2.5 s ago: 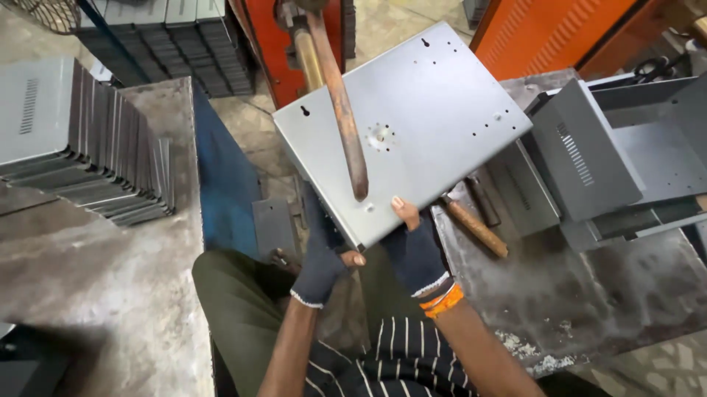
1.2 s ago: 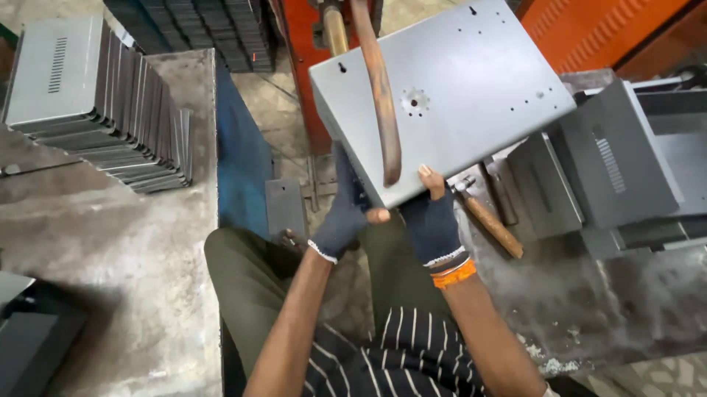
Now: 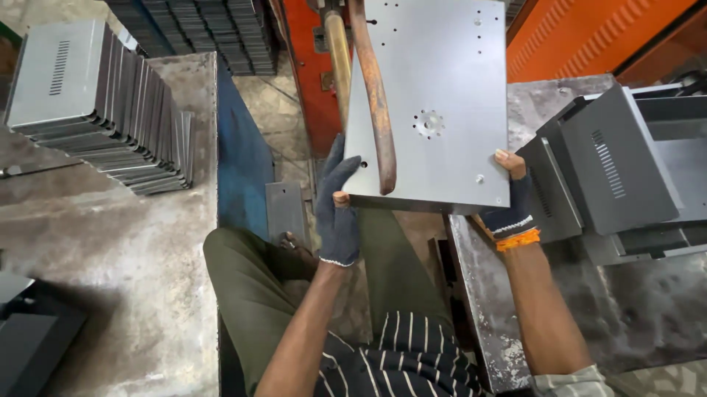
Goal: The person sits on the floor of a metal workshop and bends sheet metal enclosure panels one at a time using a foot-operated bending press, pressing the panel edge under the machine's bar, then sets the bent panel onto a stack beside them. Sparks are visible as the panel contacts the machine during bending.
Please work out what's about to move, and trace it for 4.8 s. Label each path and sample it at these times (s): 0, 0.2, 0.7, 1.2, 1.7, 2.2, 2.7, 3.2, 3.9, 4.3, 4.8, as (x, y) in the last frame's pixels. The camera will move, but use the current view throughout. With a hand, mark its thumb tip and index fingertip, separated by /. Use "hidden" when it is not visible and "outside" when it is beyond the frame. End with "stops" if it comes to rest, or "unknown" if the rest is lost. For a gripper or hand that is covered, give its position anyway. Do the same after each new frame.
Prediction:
grey sheet metal enclosure: (429, 105) (428, 108) (426, 103) (433, 95) (422, 99) (409, 109) (362, 106) (370, 104) (393, 198) (452, 152) (470, 169)
left hand: (342, 192)/(356, 160) (339, 191)/(356, 163) (341, 192)/(355, 165) (388, 200)/(368, 157) (368, 203)/(332, 164) (335, 200)/(316, 173) (289, 194)/(275, 171) (289, 187)/(281, 183) (368, 163)/(336, 138) (374, 188)/(348, 137) (376, 212)/(360, 153)
right hand: (503, 158)/(488, 155) (487, 170)/(482, 160) (501, 163)/(477, 166) (507, 132)/(480, 123) (493, 142)/(468, 131) (471, 163)/(461, 157) (435, 166)/(422, 154) (462, 169)/(437, 154) (402, 144)/(397, 137) (407, 126)/(430, 142) (418, 145)/(442, 165)

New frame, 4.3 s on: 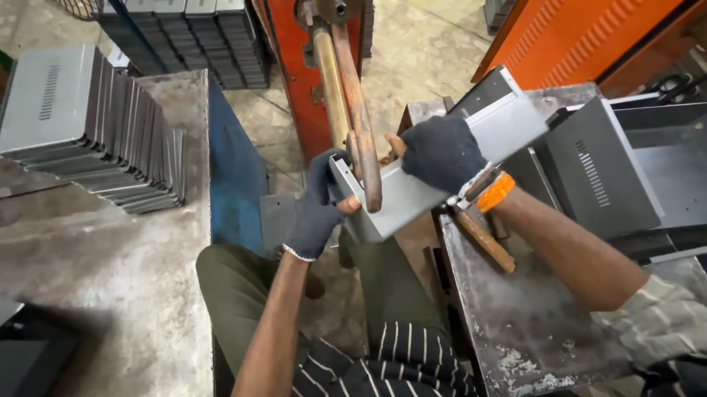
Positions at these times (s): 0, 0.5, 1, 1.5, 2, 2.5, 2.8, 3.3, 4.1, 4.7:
grey sheet metal enclosure: (436, 163) (454, 179) (459, 174) (459, 183) (443, 161) (443, 153) (426, 229) (413, 268) (440, 232) (444, 234)
wooden-handled ball-peen hammer: (481, 235) (481, 235) (481, 235) (481, 235) (481, 235) (481, 235) (481, 235) (481, 235) outside (461, 395)
left hand: (362, 202)/(336, 153) (364, 225)/(348, 168) (369, 230)/(349, 171) (370, 239)/(353, 186) (359, 203)/(337, 158) (306, 173)/(339, 159) (258, 231)/(297, 209) (324, 257)/(331, 249) (352, 241)/(357, 267) (359, 244)/(369, 265)
right hand: (391, 140)/(416, 154) (403, 158)/(428, 176) (404, 158)/(426, 174) (403, 175)/(424, 189) (395, 150)/(412, 154) (388, 142)/(415, 155) (417, 192)/(442, 217) (506, 245)/(505, 251) (432, 385)/(450, 363) (436, 364)/(447, 330)

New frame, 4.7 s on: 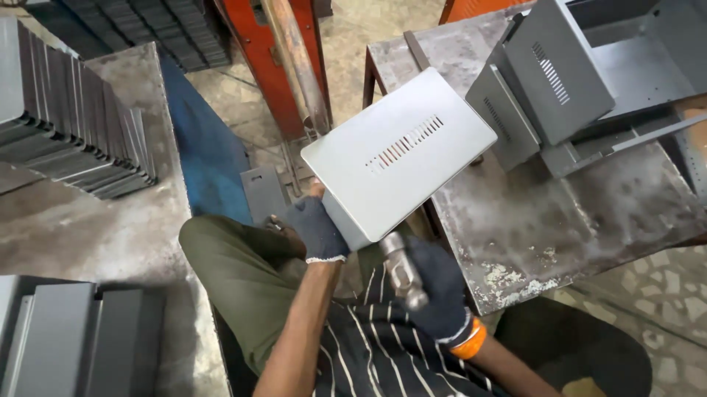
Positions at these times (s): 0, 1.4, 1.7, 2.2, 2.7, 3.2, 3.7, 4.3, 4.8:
grey sheet metal enclosure: (398, 158) (202, 126) (203, 129) (206, 125) (222, 112) (216, 103) (222, 126) (510, 231) outside
wooden-handled ball-peen hammer: (404, 273) (427, 139) stops
left hand: (317, 180)/(330, 199) (264, 90)/(248, 110) (265, 91)/(250, 111) (273, 99)/(261, 112) (282, 88)/(266, 93) (295, 88)/(274, 90) (284, 96)/(266, 111) (623, 240)/(555, 246) (605, 86)/(646, 48)
right hand: (395, 269)/(399, 234) (330, 154)/(333, 100) (330, 154)/(334, 101) (333, 155)/(336, 110) (342, 117)/(339, 96) (343, 112)/(340, 96) (353, 113)/(341, 103) (583, 89)/(566, 116) outside

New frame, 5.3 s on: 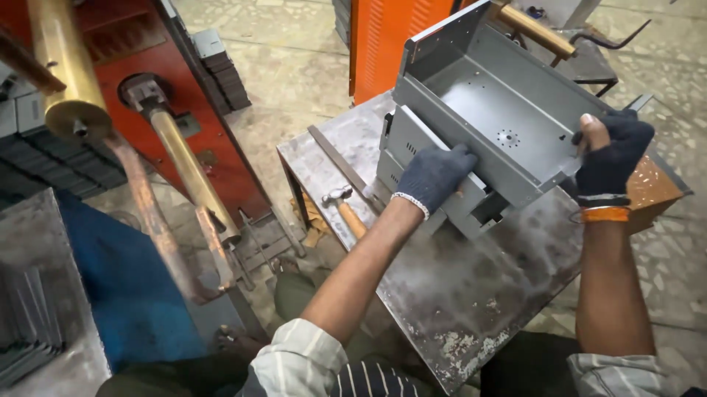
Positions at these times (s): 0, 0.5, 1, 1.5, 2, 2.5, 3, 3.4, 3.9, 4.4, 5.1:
grey sheet metal enclosure: (503, 116) (367, 128) stops
grey sheet metal enclosure body: hidden hidden outside outside outside outside (22, 366) (51, 324) (76, 330) (38, 394) (270, 132)
vented grey metal end panel: outside outside outside outside outside outside outside outside outside outside (102, 365)
left hand: (459, 168)/(466, 163) (321, 265)/(325, 254) outside outside outside outside/(23, 396) outside outside outside outside (124, 351)/(138, 340)
right hand: (588, 123)/(582, 146) (331, 258)/(337, 253) outside/(128, 390) outside outside outside/(23, 384) (144, 369)/(155, 312) (152, 344)/(167, 284) (165, 348)/(193, 279) outside/(176, 317) (314, 183)/(316, 147)

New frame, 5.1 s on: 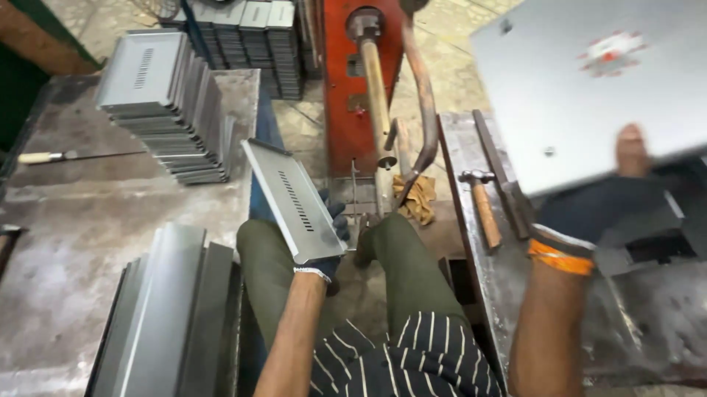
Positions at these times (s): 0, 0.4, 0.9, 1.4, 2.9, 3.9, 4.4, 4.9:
grey sheet metal enclosure body: (597, 83) (482, 124) (473, 158) (472, 159) (477, 110) (464, 135) (472, 120) (472, 121)
vented grey metal end panel: (294, 202) (312, 194) (378, 199) (384, 187) (393, 129) (462, 197) (459, 189) hidden
left hand: (308, 202)/(322, 200) (323, 205)/(347, 194) (359, 205)/(383, 211) (371, 192)/(394, 194) (424, 212)/(376, 144) (388, 179)/(401, 162) (392, 177)/(404, 161) (389, 183)/(401, 173)
right hand: (627, 139)/(623, 114) (483, 178)/(474, 153) (459, 231)/(447, 220) (462, 235)/(456, 223) (465, 178)/(455, 169) (528, 180)/(499, 178) (533, 174)/(515, 171) (530, 176)/(508, 169)

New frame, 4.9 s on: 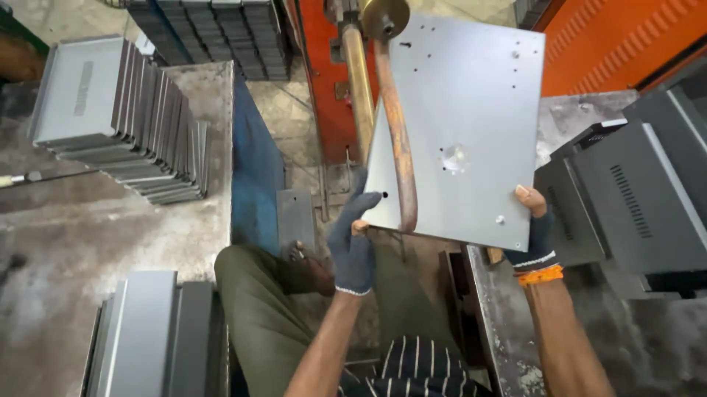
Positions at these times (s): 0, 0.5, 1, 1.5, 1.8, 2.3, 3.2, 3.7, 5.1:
grey sheet metal enclosure body: (455, 132) (458, 117) (461, 119) (409, 121) (386, 127) (377, 126) (413, 171) (401, 202) (410, 207)
vented grey metal end panel: hidden hidden hidden hidden hidden hidden (371, 250) (374, 271) (378, 274)
wooden-handled ball-peen hammer: (494, 255) (494, 255) (494, 255) (494, 255) (494, 255) (494, 255) (494, 255) (521, 250) (563, 346)
left hand: (362, 219)/(376, 201) (406, 221)/(393, 184) (402, 225)/(367, 184) (351, 227)/(326, 193) (323, 224)/(308, 197) (296, 210)/(287, 191) (357, 249)/(342, 223) (363, 261)/(341, 226) (377, 266)/(342, 238)
right hand: (523, 188)/(498, 178) (532, 152)/(499, 135) (521, 160)/(494, 149) (481, 167)/(463, 162) (454, 173)/(445, 167) (441, 179)/(427, 171) (441, 195)/(427, 189) (485, 233)/(501, 232) (483, 282)/(486, 278)

